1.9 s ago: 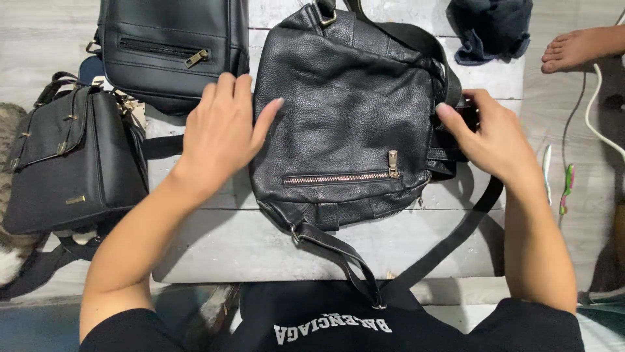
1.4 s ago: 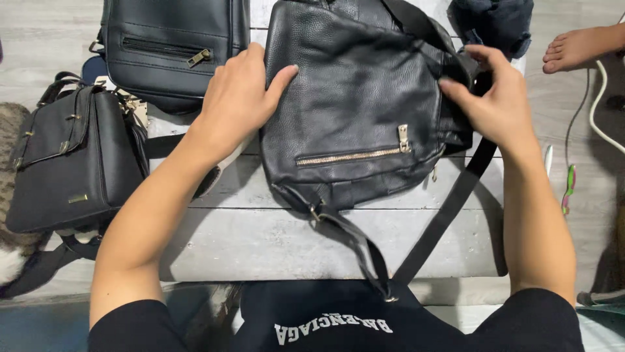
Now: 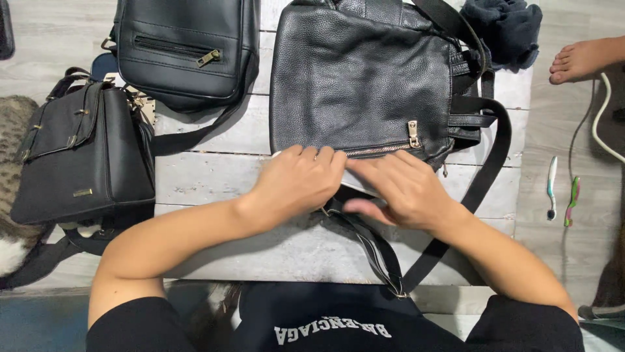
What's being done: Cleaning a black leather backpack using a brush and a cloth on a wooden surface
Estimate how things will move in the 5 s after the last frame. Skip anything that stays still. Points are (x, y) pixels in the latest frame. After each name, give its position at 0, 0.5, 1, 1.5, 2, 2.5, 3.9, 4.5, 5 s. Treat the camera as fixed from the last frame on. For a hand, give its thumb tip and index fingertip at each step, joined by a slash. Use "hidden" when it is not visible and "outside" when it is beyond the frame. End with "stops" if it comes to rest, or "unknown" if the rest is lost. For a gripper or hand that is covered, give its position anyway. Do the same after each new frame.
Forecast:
black pebbled leather backpack: (363, 96) (363, 96) (349, 104) (356, 101) (352, 94) (353, 95) (359, 96) stops
white brush with black bristles: (330, 174) (364, 147) (324, 26) (309, 85) (319, 152) (312, 162) (356, 102) (364, 152) (384, 145)
left hand: (331, 170)/(329, 166) (350, 162)/(352, 116) (253, 53)/(272, 34) (236, 47)/(295, 40) (239, 46)/(295, 40) (243, 48)/(292, 38) (274, 53)/(284, 36) stops
right hand: (347, 206)/(347, 162) (379, 160)/(374, 129) (333, 41)/(331, 14) (324, 93)/(307, 75) (331, 157)/(310, 138) (327, 168)/(306, 149) (369, 109)/(354, 89) (376, 153)/(359, 135) (394, 148)/(378, 131)

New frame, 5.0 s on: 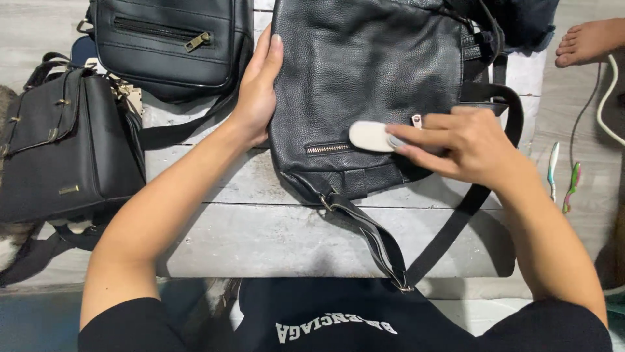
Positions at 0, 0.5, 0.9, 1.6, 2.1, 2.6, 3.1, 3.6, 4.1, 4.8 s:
white brush with black bristles: (393, 140) (402, 96) (423, 44) (444, 79) (377, 155) (325, 162) (415, 143) (336, 10) (455, 42) (408, 131)
left hand: (277, 40)/(287, 20) (278, 40)/(287, 19) (281, 43)/(283, 19) (299, 57)/(287, 19) (297, 57)/(286, 22) (287, 49)/(284, 20) (279, 42)/(285, 19) stops
right hand: (405, 145)/(387, 125) (408, 106)/(405, 82) (423, 63)/(428, 38) (445, 91)/(451, 67) (393, 169)/(385, 146) (340, 177)/(326, 153) (421, 151)/(411, 130) (341, 25)/(341, 3) (447, 56)/(453, 35) (418, 140)/(410, 118)

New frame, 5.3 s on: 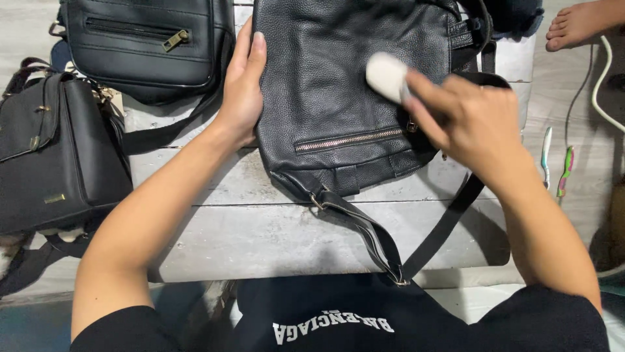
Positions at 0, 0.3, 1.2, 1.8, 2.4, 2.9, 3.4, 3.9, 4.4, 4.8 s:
black pebbled leather backpack: (353, 88) (354, 87) (353, 90) (352, 85) (345, 88) (340, 87) (340, 88) (341, 87) (348, 87) (348, 85)
white brush with black bristles: (404, 88) (431, 97) (310, 157) (327, 109) (298, 52) (299, 166) (317, 49) (347, 8) (359, 123) (368, 102)
left hand: (257, 38)/(261, 15) (260, 39)/(262, 13) (256, 40)/(262, 14) (250, 40)/(263, 13) (210, 30)/(265, 5) (201, 28)/(269, 5) (216, 27)/(272, 11) (222, 25)/(275, 5) (246, 30)/(284, 15) (250, 33)/(275, 15)
right hand: (410, 102)/(408, 79) (438, 109)/(437, 85) (324, 172)/(311, 147) (337, 120)/(324, 98) (311, 68)/(300, 47) (313, 171)/(291, 153) (327, 59)/(317, 38) (355, 30)/(349, 6) (371, 128)/(356, 108) (378, 111)/(367, 90)

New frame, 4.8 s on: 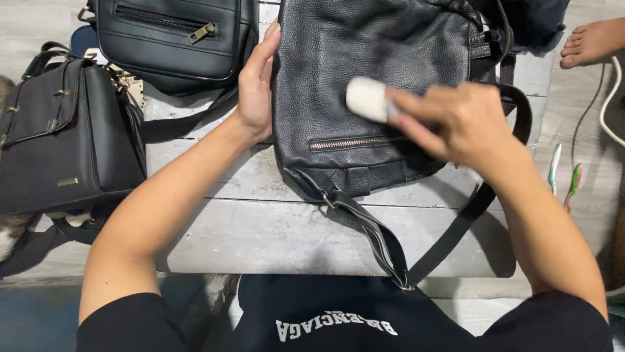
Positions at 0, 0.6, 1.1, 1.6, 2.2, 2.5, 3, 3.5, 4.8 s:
white brush with black bristles: (388, 107) (412, 70) (417, 87) (447, 84) (341, 7) (399, 15) (446, 87) (415, 146) (454, 40)
left hand: (281, 31)/(306, 15) (295, 42)/(309, 12) (290, 35)/(298, 12) (312, 61)/(290, 12) (310, 62)/(286, 11) (310, 63)/(284, 9) (312, 62)/(286, 9) (313, 63)/(288, 10) (306, 52)/(288, 9)
right hand: (397, 116)/(388, 94) (414, 87)/(419, 61) (420, 99)/(423, 76) (444, 96)/(455, 75) (349, 23)/outside (403, 31)/(406, 4) (447, 100)/(455, 78) (427, 161)/(414, 135) (449, 55)/(465, 28)

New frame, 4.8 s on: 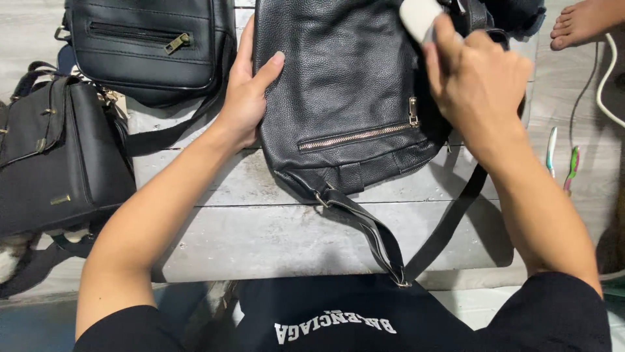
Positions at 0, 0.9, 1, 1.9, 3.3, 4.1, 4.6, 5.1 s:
white brush with black bristles: (431, 32) (333, 126) (336, 99) (303, 31) (215, 125) (229, 178) stops
dark navy cloth: (516, 18) (516, 18) (516, 18) (516, 18) outside (306, 3) (254, 46) (280, 61)
left hand: (282, 55)/(262, 13) (278, 51)/(264, 16) (270, 46)/(262, 16) (239, 29)/(277, 8) (215, 146)/(198, 146) (243, 43)/(243, 38) (248, 43)/(256, 11) (248, 29)/(259, 7)
right hand: (427, 48)/(441, 20) (346, 129)/(341, 102) (343, 111)/(339, 88) (318, 52)/(308, 27) outside (339, 17)/outside (268, 74)/(272, 53) (279, 82)/(286, 60)

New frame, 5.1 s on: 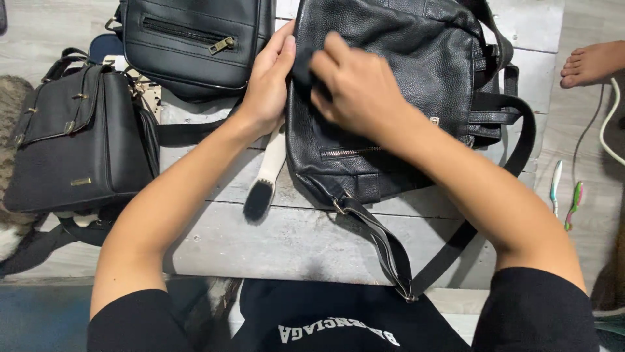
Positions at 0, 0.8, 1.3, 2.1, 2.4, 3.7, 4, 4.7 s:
dark navy cloth: (320, 70) (336, 62) (375, 65) (393, 32) (455, 46) (453, 57) (424, 130) (369, 112)
left hand: (291, 39)/(302, 20) (297, 49)/(298, 17) (297, 50)/(298, 16) (303, 49)/(301, 13) stops
right hand: (313, 90)/(324, 69) (344, 83)/(350, 65) (383, 85)/(385, 62) (404, 34)/(401, 26) (453, 63)/(465, 55) (442, 80)/(459, 67) (423, 139)/(427, 124) (376, 132)/(375, 113)

